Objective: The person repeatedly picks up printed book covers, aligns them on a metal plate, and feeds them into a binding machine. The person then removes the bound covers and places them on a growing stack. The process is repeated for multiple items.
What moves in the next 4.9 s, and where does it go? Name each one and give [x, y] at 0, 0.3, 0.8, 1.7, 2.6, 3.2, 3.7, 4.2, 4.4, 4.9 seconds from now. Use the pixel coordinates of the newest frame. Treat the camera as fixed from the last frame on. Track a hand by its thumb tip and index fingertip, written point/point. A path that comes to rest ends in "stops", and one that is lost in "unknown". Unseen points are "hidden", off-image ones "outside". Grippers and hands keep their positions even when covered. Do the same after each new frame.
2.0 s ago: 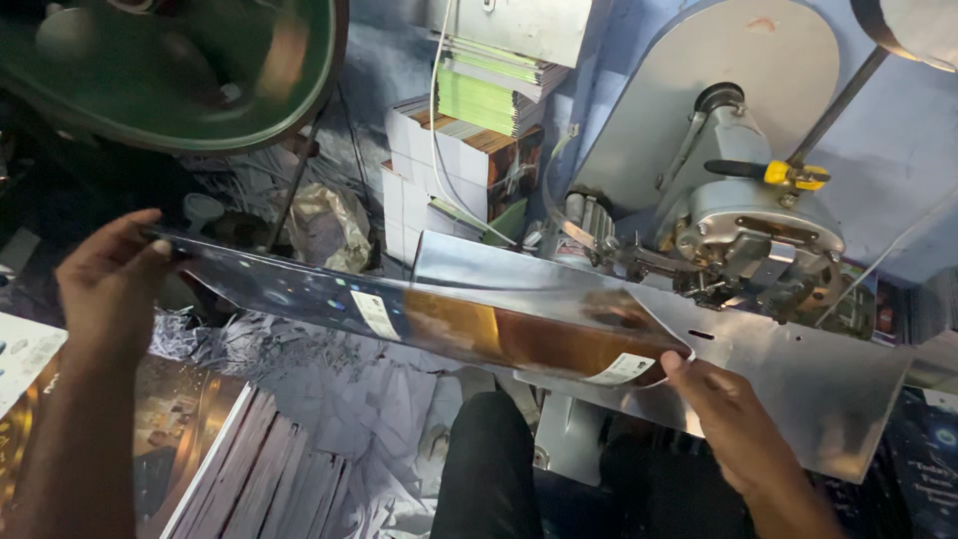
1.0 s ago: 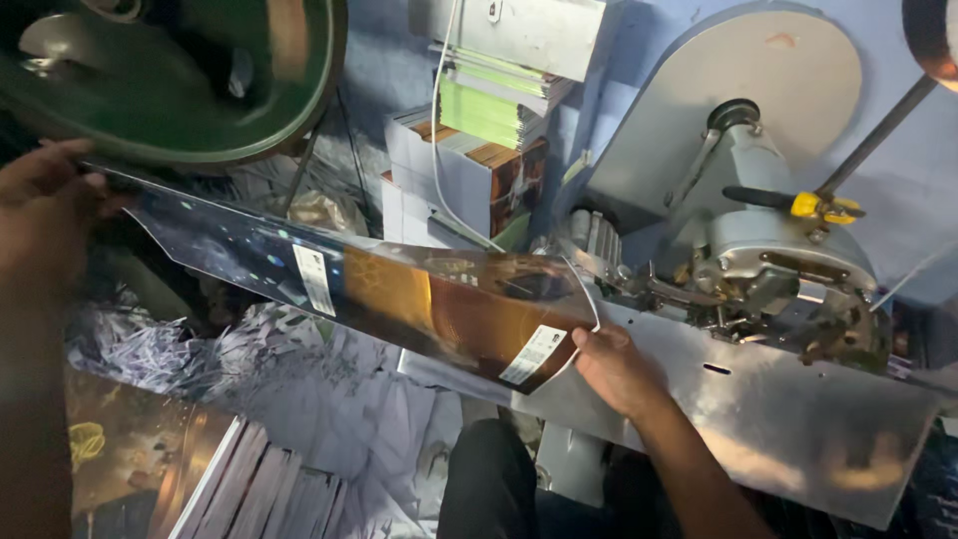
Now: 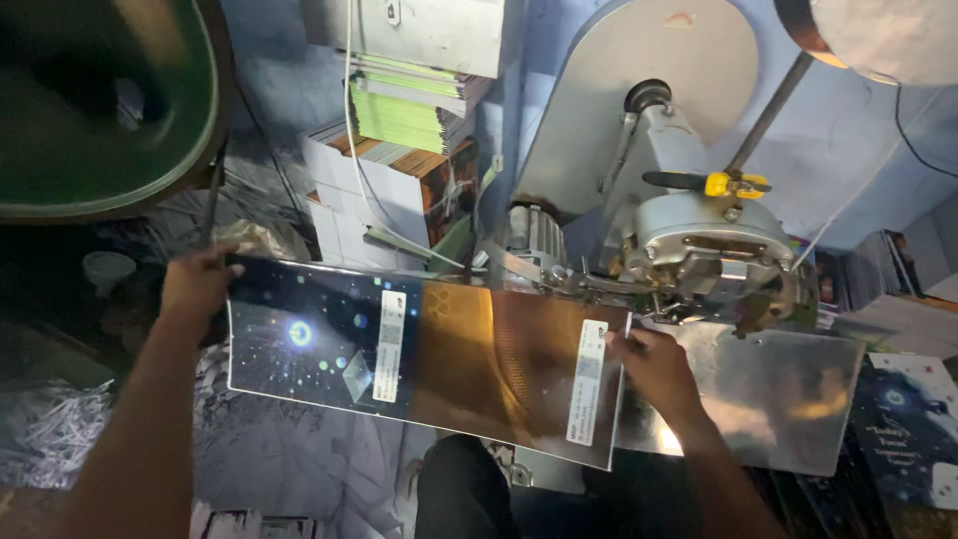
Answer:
blue and gold covered booklet: [416, 352] [447, 358] [487, 363] [492, 364] [536, 369] [564, 374] [597, 379] [621, 383] [625, 384] [652, 385]
left hand: [240, 275]/[237, 252] [273, 280]/[269, 256] [313, 286]/[310, 261] [316, 284]/[313, 259] [359, 289]/[357, 261] [386, 293]/[385, 266] [416, 296]/[417, 273] [439, 303]/[436, 276] [443, 301]/[441, 277] [466, 305]/[446, 282]
right hand: [610, 338]/[616, 346] [639, 340]/[649, 356] [682, 356]/[709, 362] [690, 360]/[706, 318] [730, 362]/[749, 318] [762, 366]/[780, 324] [704, 353]/[724, 314] [723, 357]/[750, 318] [725, 355]/[752, 316] [687, 347]/[700, 317]

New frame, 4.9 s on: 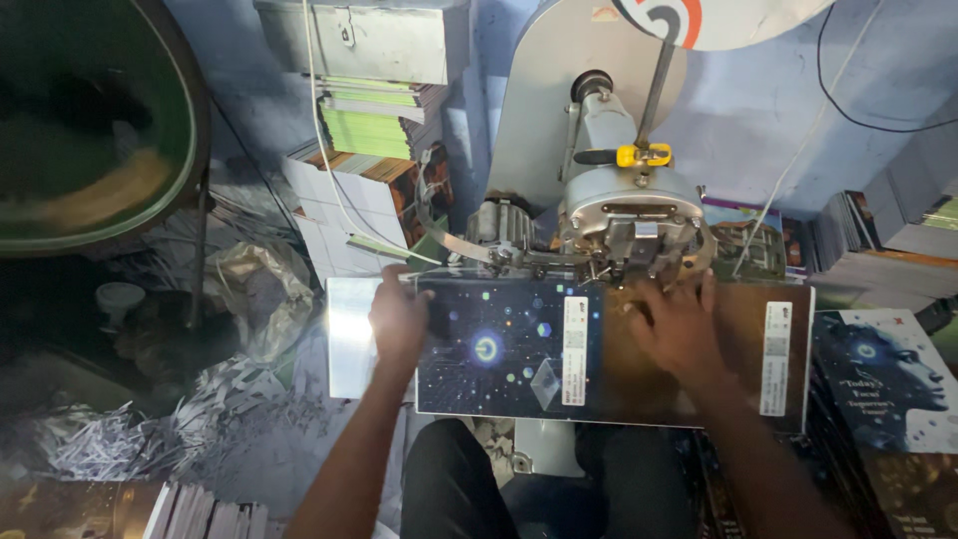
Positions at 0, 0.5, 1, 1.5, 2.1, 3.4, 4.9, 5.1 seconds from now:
blue and gold covered booklet: [603, 350] [635, 353] [647, 356] [681, 356] [711, 357] [783, 361] [859, 372] [889, 390]
left hand: [427, 294]/[407, 275] [449, 302]/[447, 290] [464, 303]/[460, 290] [489, 321]/[494, 296] [520, 326]/[529, 301] [574, 333]/[595, 305] [611, 345]/[598, 294] [615, 348]/[601, 297]
right hand: [635, 312]/[645, 284] [658, 313]/[675, 288] [665, 315]/[681, 289] [641, 318]/[648, 279] [673, 321]/[687, 282] [661, 316]/[680, 283] [835, 340]/[829, 290] [883, 360]/[880, 333]

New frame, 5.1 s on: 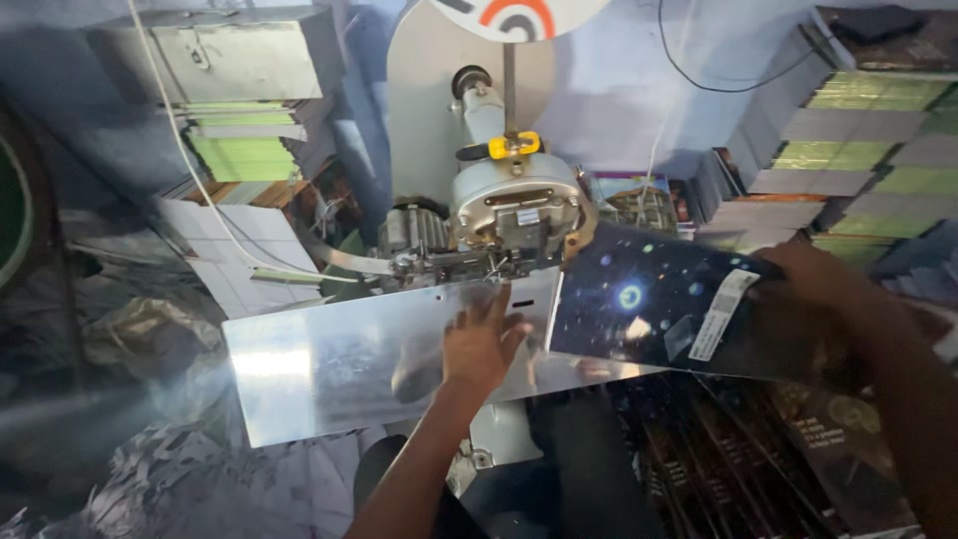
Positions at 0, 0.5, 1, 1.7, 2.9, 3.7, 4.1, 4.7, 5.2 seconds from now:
blue and gold covered booklet: [760, 317] [851, 350] outside [856, 350] [715, 327] stops
left hand: [529, 330]/[507, 284] [538, 335]/[517, 282] [535, 337]/[516, 283] [542, 338]/[521, 284] [433, 356]/[434, 339] [364, 380]/[343, 336] [273, 423]/[237, 384] [168, 482]/[124, 455] outside/[44, 519]
right hand: [756, 290]/[752, 267] [880, 345]/[895, 330] outside [761, 315]/[774, 269] [461, 343]/[440, 320] [362, 323]/[361, 289] [354, 334]/[361, 288] stops

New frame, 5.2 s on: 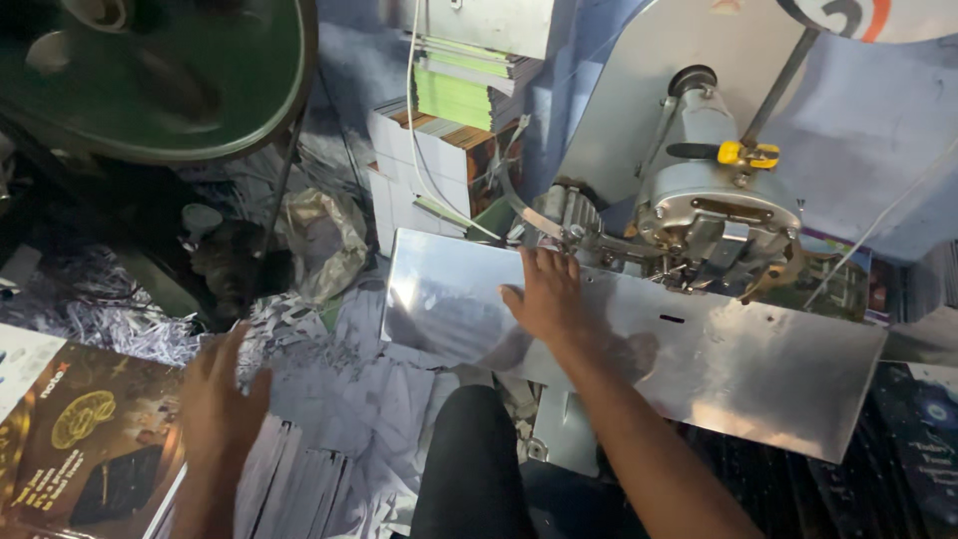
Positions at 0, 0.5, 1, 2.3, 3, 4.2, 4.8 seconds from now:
blue and gold covered booklet: [22, 412] [22, 412] outside [133, 410] [221, 388] [221, 379] [234, 377]
left hand: [268, 371]/[243, 325] [235, 424]/[205, 382] [241, 433]/[193, 382] [388, 388]/[352, 351] [339, 312]/[334, 313] [330, 328]/[329, 306] [344, 322]/[342, 308]
right hand: [502, 289]/[524, 248] [499, 289]/[521, 246] [499, 290]/[519, 246] [375, 369]/[368, 354] [427, 337]/[418, 321] [426, 349]/[438, 300] [446, 388]/[439, 381]

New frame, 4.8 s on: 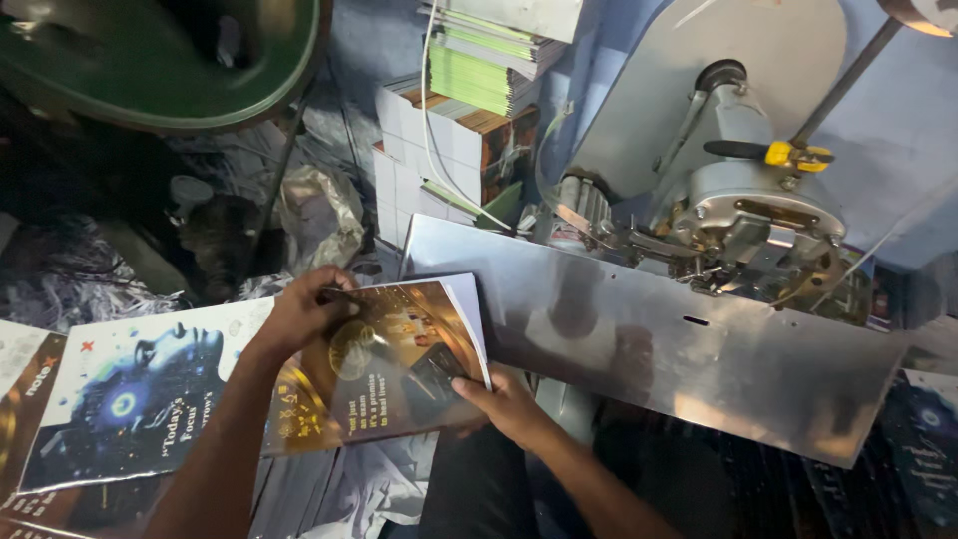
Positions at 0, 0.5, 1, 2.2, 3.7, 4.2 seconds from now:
blue and gold covered booklet: [269, 382] [292, 364] [324, 339] [343, 290] [326, 325] [296, 301]
left hand: [353, 311]/[351, 296] [366, 294]/[351, 281] [221, 257]/[202, 285] [118, 373]/[123, 346] [109, 267]/[97, 257] [76, 205]/[73, 192]
right hand: [461, 384]/[451, 376] [485, 360]/[474, 358] [536, 340]/[521, 338] [553, 310]/[541, 313] [586, 356]/[569, 349] [564, 365]/[550, 358]

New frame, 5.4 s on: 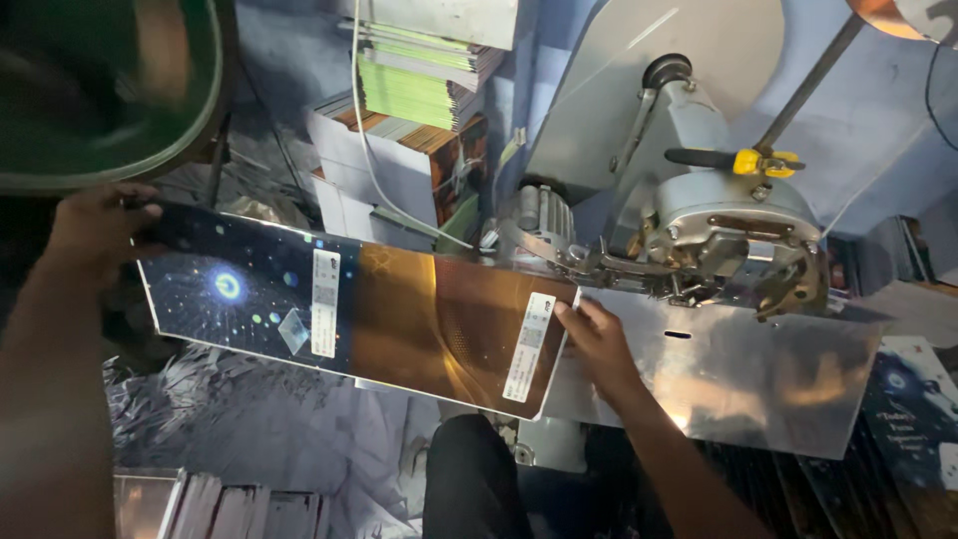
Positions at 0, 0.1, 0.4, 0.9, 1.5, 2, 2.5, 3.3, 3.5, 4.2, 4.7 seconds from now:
blue and gold covered booklet: [353, 307] [362, 311] [393, 322] [443, 333] [488, 345] [505, 346] [512, 348] [555, 357] [574, 362] [593, 363] [601, 363]
left hand: [158, 213]/[153, 198] [170, 219]/[169, 203] [226, 247]/[228, 224] [279, 248]/[281, 228] [323, 253]/[326, 236] [338, 255]/[341, 237] [344, 257]/[347, 238] [382, 272]/[373, 255] [404, 272]/[394, 254] [418, 275]/[407, 254] [429, 276]/[420, 256]
right hand: [562, 311]/[552, 307] [566, 314]/[558, 315] [589, 315]/[598, 339] [642, 324]/[645, 338] [690, 336]/[708, 350] [708, 345]/[728, 308] [715, 347]/[733, 309] [730, 350]/[758, 316] [748, 350]/[772, 317] [767, 351]/[790, 309] [776, 352]/[792, 309]

